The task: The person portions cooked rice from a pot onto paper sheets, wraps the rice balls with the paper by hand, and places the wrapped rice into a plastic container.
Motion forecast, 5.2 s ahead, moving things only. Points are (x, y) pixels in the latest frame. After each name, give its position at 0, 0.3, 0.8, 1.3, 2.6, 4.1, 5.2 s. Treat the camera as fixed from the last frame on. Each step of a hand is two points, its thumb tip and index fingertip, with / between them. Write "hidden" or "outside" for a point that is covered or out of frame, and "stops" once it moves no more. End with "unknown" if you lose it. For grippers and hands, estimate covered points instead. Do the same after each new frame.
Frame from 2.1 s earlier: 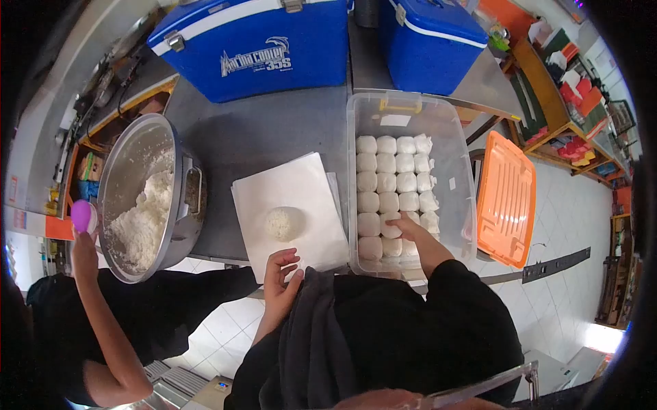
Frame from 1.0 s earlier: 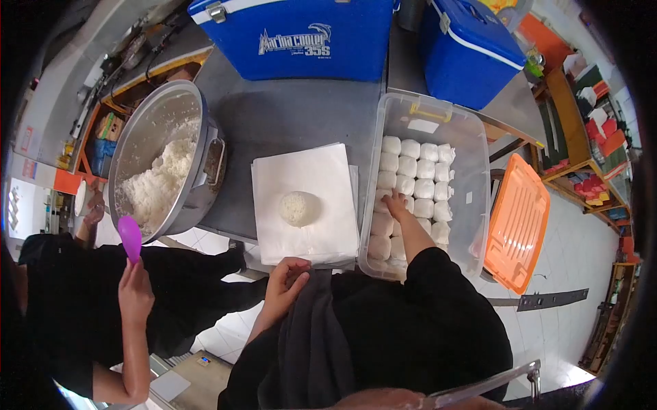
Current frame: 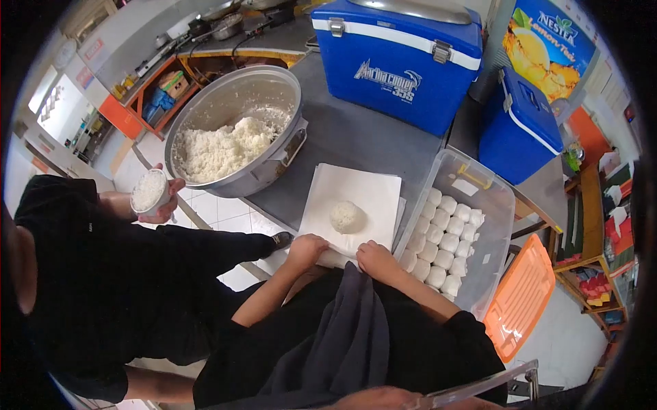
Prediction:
left hand: (325, 248)/(326, 244) (328, 247)/(323, 244) (327, 244)/(323, 241) (327, 248)/(322, 240) (341, 231)/(344, 218) (334, 232)/(336, 213) (332, 214)/(335, 209)
right hand: (361, 260)/(364, 258) (359, 251)/(363, 249) (360, 248)/(365, 246) (358, 242)/(363, 242) (388, 213)/(396, 208) (358, 234)/(359, 225) (363, 225)/(364, 221)

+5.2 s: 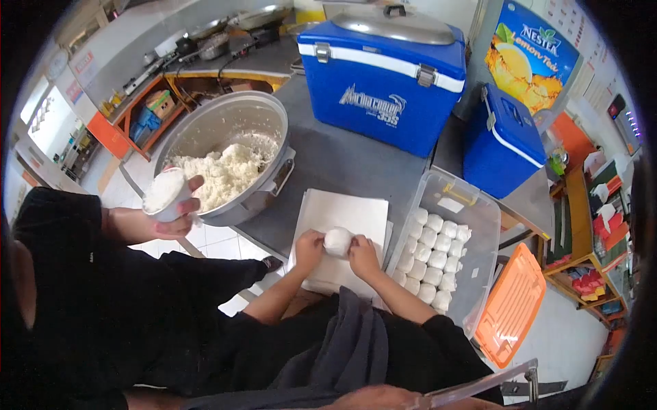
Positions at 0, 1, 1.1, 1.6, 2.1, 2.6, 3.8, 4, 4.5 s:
rice ball with white paper wrapper: (338, 242) (398, 273) (415, 268) (420, 244) (412, 248) (412, 243) hidden hidden hidden
left hand: (321, 241)/(324, 236) (392, 286)/(381, 258) (384, 290)/(378, 259) (333, 282)/(332, 266) (321, 280)/(319, 270) (321, 285)/(323, 271) (320, 270)/(319, 265) (319, 270)/(318, 267) (320, 272)/(318, 271)
right hand: (353, 250)/(353, 245) (402, 281)/(401, 265) (423, 273)/(421, 266) (418, 240)/(431, 238) (409, 239)/(421, 235) (426, 242)/(430, 237) (350, 270)/(352, 265) (350, 271)/(350, 267) (351, 253)/(340, 250)

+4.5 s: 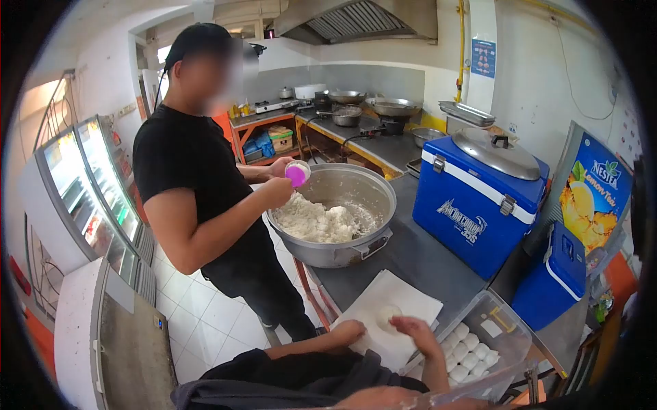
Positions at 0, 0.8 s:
right hand: (403, 321)/(393, 319) (380, 204)/(306, 193)

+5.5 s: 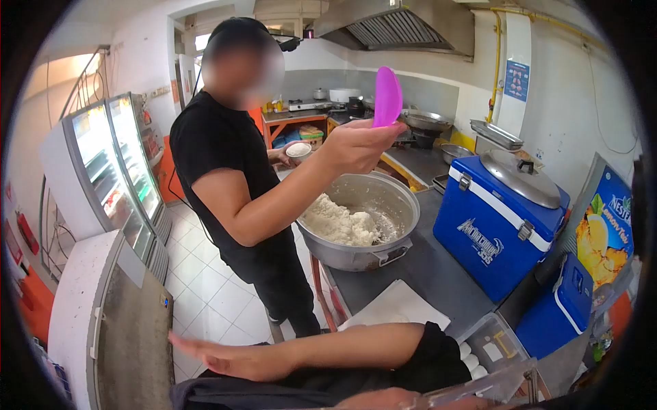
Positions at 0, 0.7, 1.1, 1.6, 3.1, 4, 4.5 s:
rice ball with white paper wrapper: hidden hidden (381, 331) (398, 326) (399, 329) (402, 324) (397, 330)
right hand: (206, 356)/(181, 341) (362, 201)/(380, 163) (369, 337)/(373, 330) (393, 347)/(402, 342) (413, 357)/(417, 356) (392, 336)/(394, 327) (402, 338)/(409, 328)

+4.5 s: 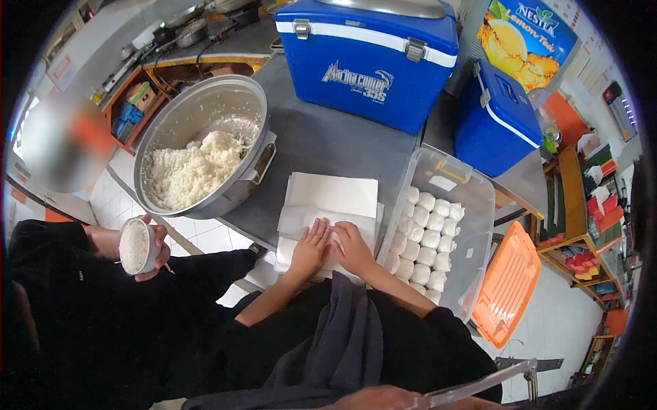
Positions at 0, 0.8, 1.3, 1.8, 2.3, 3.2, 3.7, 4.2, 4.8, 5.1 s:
rice ball with white paper wrapper: (328, 232) (330, 221) (337, 224) (371, 249) (422, 211) (408, 219) stops
left hand: (327, 246)/(328, 226) (312, 207)/(309, 203) (322, 231)/(320, 227) (361, 250)/(362, 245) (334, 255)/(340, 250) (312, 269)/(314, 257) (312, 260)/(312, 257) (312, 255)/(311, 253) (313, 256)/(309, 250) (296, 239)/(296, 234)
right hand: (338, 243)/(338, 228) (349, 215)/(353, 209) (350, 234)/(351, 228) (391, 242)/(370, 234) (418, 206)/(432, 207) (376, 236)/(377, 227) (343, 264)/(345, 260) (341, 256)/(345, 252) (342, 251)/(346, 250) (356, 246)/(356, 242)

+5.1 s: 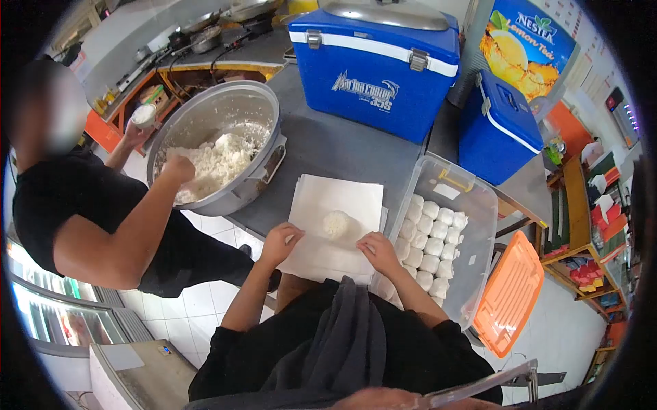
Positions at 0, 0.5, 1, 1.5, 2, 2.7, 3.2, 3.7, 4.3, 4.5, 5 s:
rice ball with white paper wrapper: (337, 225) (337, 223) (337, 224) (328, 214) (334, 222) (337, 228) (338, 223) (339, 221) (345, 228) (351, 242) (362, 250)
left hand: (301, 237)/(301, 233) (305, 227)/(302, 216) (337, 250)/(338, 227) (336, 221)/(333, 203) (332, 219)/(336, 214) (332, 248)/(337, 229) (317, 225)/(319, 221) (320, 221)/(319, 217) (326, 232)/(327, 228) (338, 246)/(342, 237) (342, 266)/(347, 250)
right hand: (359, 246)/(360, 243) (358, 226)/(362, 228) (371, 248)/(376, 243) (367, 197)/(373, 188) (333, 247)/(329, 235) (345, 242)/(345, 229) (360, 234)/(357, 225) (358, 219)/(360, 217) (361, 236)/(355, 230) (368, 229)/(351, 226) (371, 237)/(358, 231)

